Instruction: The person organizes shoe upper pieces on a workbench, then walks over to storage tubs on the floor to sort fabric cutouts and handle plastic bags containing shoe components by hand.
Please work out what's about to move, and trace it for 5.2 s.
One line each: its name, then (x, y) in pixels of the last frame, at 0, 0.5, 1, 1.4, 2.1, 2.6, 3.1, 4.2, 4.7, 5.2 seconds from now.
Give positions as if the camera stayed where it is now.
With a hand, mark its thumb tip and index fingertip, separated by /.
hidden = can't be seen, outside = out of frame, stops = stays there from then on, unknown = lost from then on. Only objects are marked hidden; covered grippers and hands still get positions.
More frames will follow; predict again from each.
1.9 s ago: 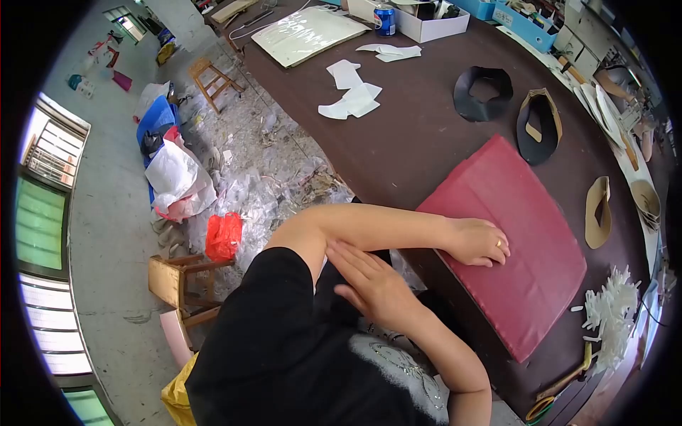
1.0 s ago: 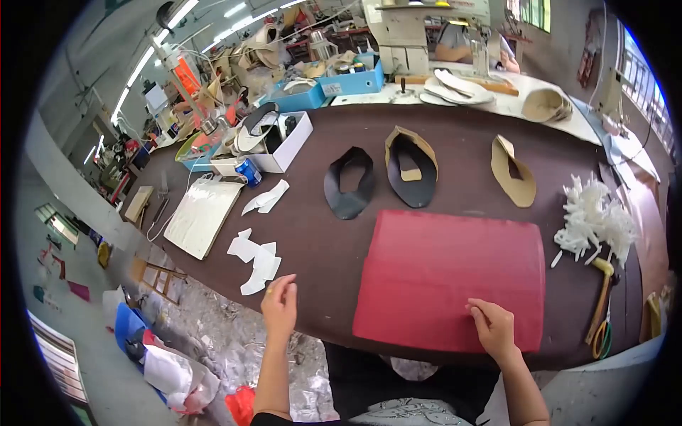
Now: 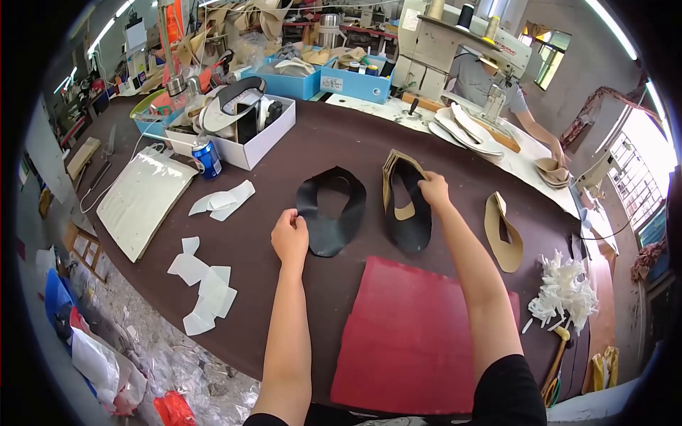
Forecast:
black leather shoe upper: (331, 217) (322, 220) (322, 221) (324, 222) (322, 223) (325, 223) (323, 224) (324, 235) (318, 167) (318, 167)
black leather shoe upper: (407, 216) (382, 188) (382, 188) (392, 186) (386, 232) (381, 231) (381, 213) (330, 225) (320, 161) (320, 161)
left hand: (299, 219)/(296, 214) (293, 220)/(289, 213) (295, 220)/(292, 213) (294, 224)/(294, 214) (292, 221)/(290, 212) (295, 221)/(294, 216) (295, 225)/(294, 219) (291, 223)/(276, 209) (288, 218)/(278, 207) (288, 216)/(284, 208)
right hand: (422, 185)/(423, 176) (404, 164)/(414, 157) (401, 172)/(406, 169) (403, 149)/(405, 143) (392, 192)/(386, 175) (400, 190)/(389, 175) (381, 157)/(373, 141) (337, 175)/(339, 174) (339, 134)/(347, 117) (442, 190)/(450, 179)

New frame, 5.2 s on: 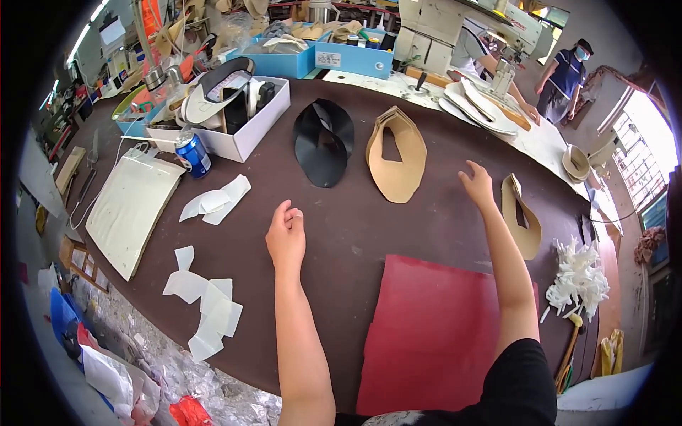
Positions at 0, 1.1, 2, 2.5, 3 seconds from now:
tan shoe upper: (521, 218) (498, 165) (465, 181) (458, 182) (490, 199)
right hand: (463, 175)/(470, 163) (525, 157)/(521, 153) (430, 169)/(427, 158) (480, 175)/(478, 172) (508, 196)/(507, 191)

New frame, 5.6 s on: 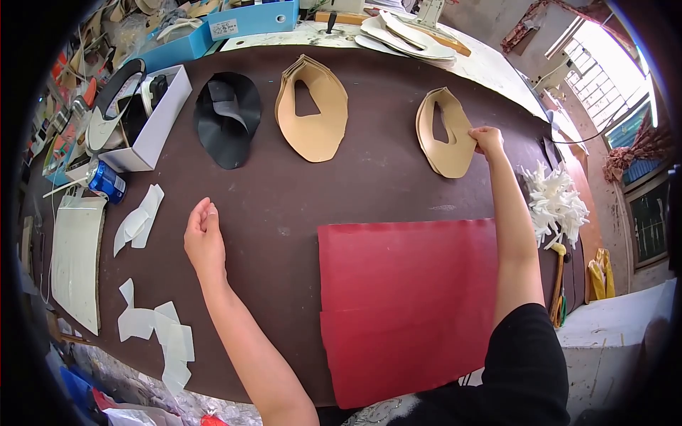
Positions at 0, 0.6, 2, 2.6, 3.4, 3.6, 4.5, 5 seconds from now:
stack of tan shoe uppers: (312, 113) (312, 113) (312, 113) (402, 213) (431, 281) (434, 291) (422, 288) (417, 275)
right hand: (470, 132)/(471, 136) (460, 129)/(464, 134) (335, 106)/(347, 103) (432, 197)/(431, 171) unknown

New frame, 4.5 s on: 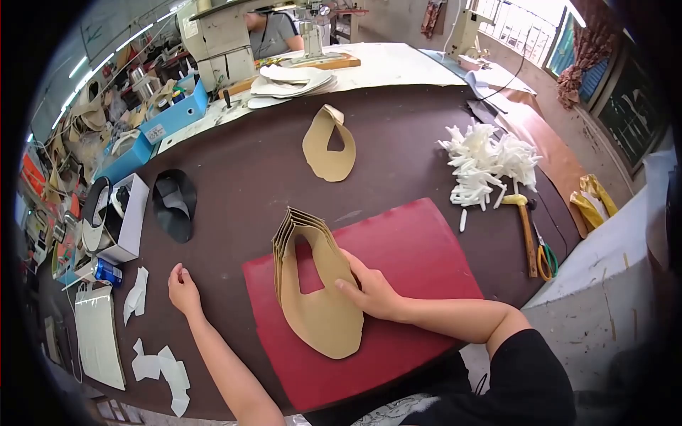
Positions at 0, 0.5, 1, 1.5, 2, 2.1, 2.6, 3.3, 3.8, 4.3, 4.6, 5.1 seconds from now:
stack of tan shoe uppers: (318, 288) (314, 278) (314, 279) (314, 282) (338, 303) stops
left hand: (182, 271)/(179, 265) (184, 274)/(181, 267) (186, 272)/(184, 266) (190, 271)/(189, 265) (322, 383)/(305, 367) (319, 377)/(304, 358) (339, 367)/(325, 348) (383, 347)/(360, 321) (387, 339)/(373, 324) (379, 346)/(372, 327) (387, 340)/(373, 325) (380, 338)/(369, 326)
right hand: (344, 281)/(341, 245) (342, 288)/(337, 247) (342, 286)/(335, 247) (346, 276)/(333, 242) (382, 271)/(372, 247) (396, 285)/(388, 262) (405, 319)/(396, 305) (417, 319)/(405, 303) (416, 321)/(401, 304) (416, 324)/(400, 305) (412, 324)/(395, 306) (407, 317)/(392, 300)

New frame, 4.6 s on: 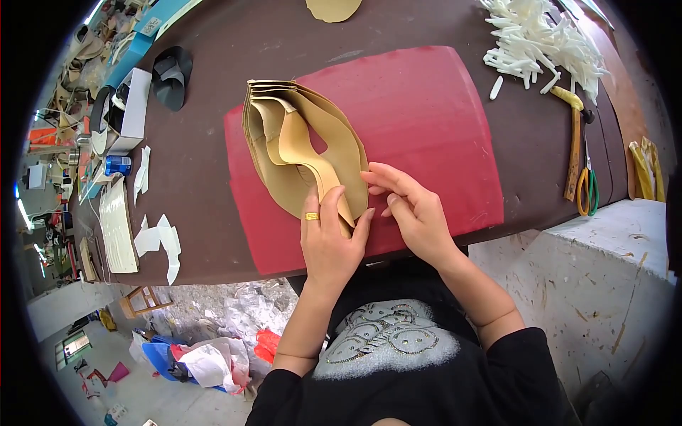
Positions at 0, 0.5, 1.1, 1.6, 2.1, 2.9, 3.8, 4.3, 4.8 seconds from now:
stack of tan shoe uppers: (309, 154) (308, 154) (326, 154) (305, 155) (305, 155) (299, 151) (303, 152) (296, 154) (302, 158)
folded bunch of tan shoe uppers: hidden hidden (283, 163) (121, 210) (224, 195) (213, 209) stops
small tan square patch: hidden hidden hidden (131, 183) (218, 91) stops
left hand: (361, 213)/(342, 190) (353, 209)/(338, 190) (319, 219)/(305, 190) (111, 260)/(78, 234) (260, 244)/(258, 216) (322, 203)/(312, 189) (333, 209)/(320, 193) (333, 216)/(320, 197) (338, 209)/(332, 197)
right hand: (393, 200)/(374, 170) (389, 190)/(373, 162) (375, 163)/(368, 145) (375, 160)/(367, 144) (381, 165)/(367, 153) (388, 164)/(373, 145) (381, 176)/(372, 151) (375, 176)/(368, 149) (236, 97)/(242, 82)

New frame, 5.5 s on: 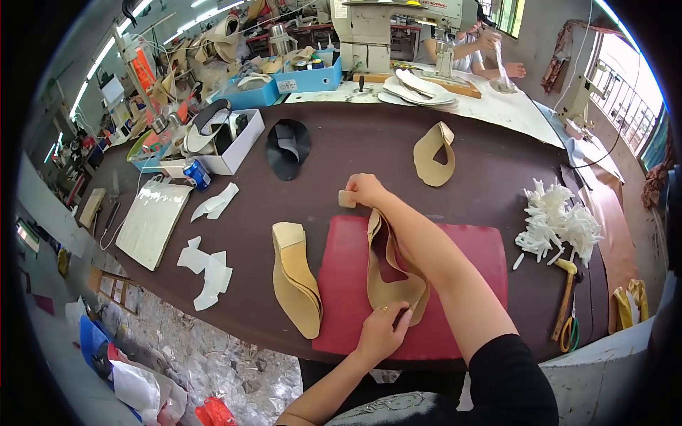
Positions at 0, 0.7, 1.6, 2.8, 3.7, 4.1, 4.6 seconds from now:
small tan square patch: (346, 198) (497, 97) hidden hidden hidden hidden hidden
left hand: (408, 316)/(406, 306) (409, 310)/(408, 303) (409, 320)/(404, 298) (416, 322)/(409, 298) (323, 326)/(318, 319) (271, 275)/(262, 264) (281, 259)/(274, 248)
right hand: (352, 199)/(349, 190) (455, 137)/(452, 133) (436, 301)/(428, 289) (443, 289)/(433, 278) (427, 261)/(423, 253) stops

